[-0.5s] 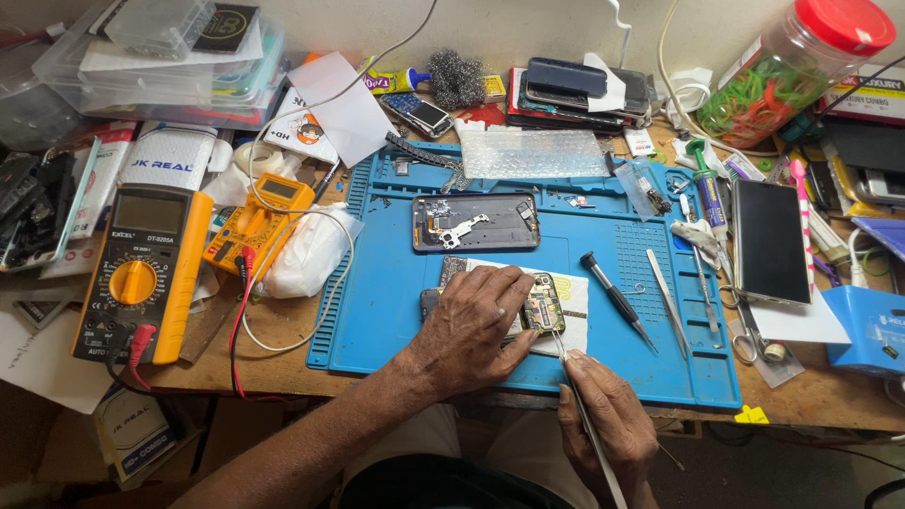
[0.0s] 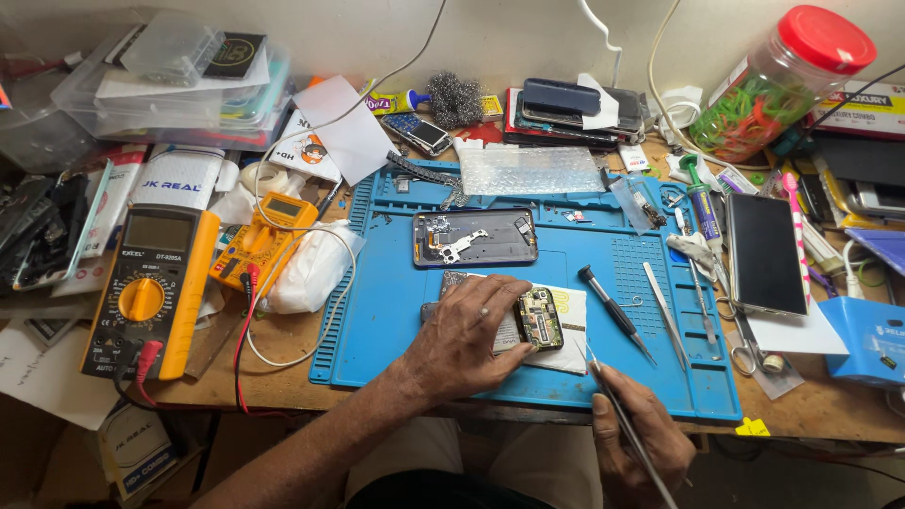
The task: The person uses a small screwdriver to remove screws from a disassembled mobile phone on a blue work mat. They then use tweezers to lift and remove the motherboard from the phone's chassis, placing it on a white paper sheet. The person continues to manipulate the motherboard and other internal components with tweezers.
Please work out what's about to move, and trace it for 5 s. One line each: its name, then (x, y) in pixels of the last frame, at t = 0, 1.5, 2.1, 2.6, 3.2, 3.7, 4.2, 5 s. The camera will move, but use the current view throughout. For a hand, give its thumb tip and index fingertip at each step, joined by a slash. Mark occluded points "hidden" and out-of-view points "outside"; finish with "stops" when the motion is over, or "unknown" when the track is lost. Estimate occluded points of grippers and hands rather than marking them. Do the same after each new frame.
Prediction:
metal tweezers: (631, 431) (666, 349) (673, 354) (679, 371) (627, 368) (620, 364) (603, 348) (605, 344)
phone motherboard: (539, 317) (562, 257) stops
small black screwdriver: (615, 312) (615, 312) (635, 306) (656, 298) stops
left hand: (529, 352)/(526, 282) (498, 364)/(495, 285) (499, 360)/(507, 286) (496, 325)/(489, 301) (488, 329)/(488, 309) (480, 327)/(486, 281) (475, 358)/(493, 294) (481, 350)/(491, 295)
right hand: (598, 393)/(608, 367) (638, 335)/(635, 317) (641, 342)/(657, 333) (646, 354)/(646, 333) (580, 344)/(582, 318) (566, 341)/(567, 316) (551, 340)/(549, 317) (552, 336)/(546, 316)

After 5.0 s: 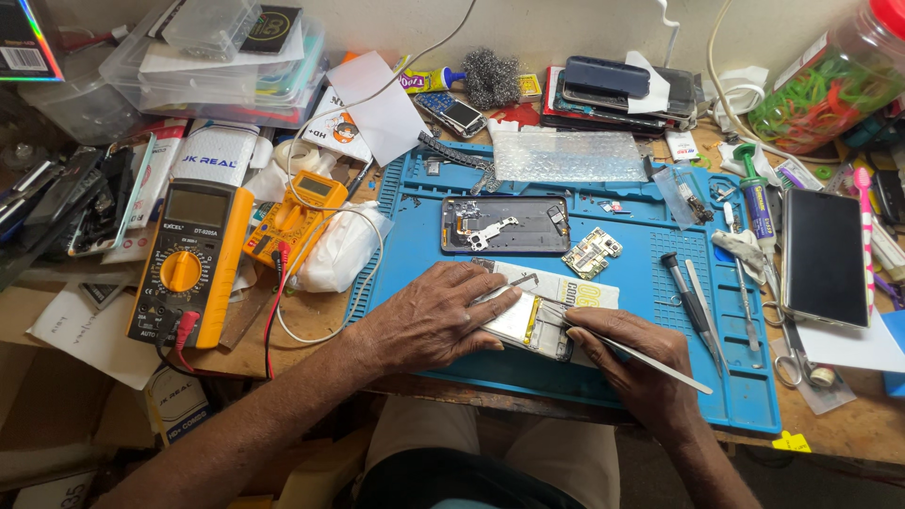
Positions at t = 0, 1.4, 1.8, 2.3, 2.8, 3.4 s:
metal tweezers: (633, 353) (737, 289) (730, 300) stops
phone chassis with battery: (509, 317) (510, 316) (509, 328) (497, 339) (507, 337) (494, 320)
phone motherboard: (591, 253) (591, 253) (591, 253) (591, 253) (603, 272) (591, 262)
white printed paper sheet: (571, 296) (571, 296) (574, 326) (558, 371) (570, 363) (570, 363)
left hand: (500, 348)/(514, 292) (491, 358)/(509, 294) (484, 357)/(511, 298) (474, 368)/(505, 310) (483, 365)/(508, 315) (488, 405)/(497, 341)
right hand: (576, 338)/(570, 317) (741, 325)/(742, 307) (613, 352)/(617, 313) (598, 346)/(602, 311) (592, 296)/(629, 237) (704, 333)/(714, 298)

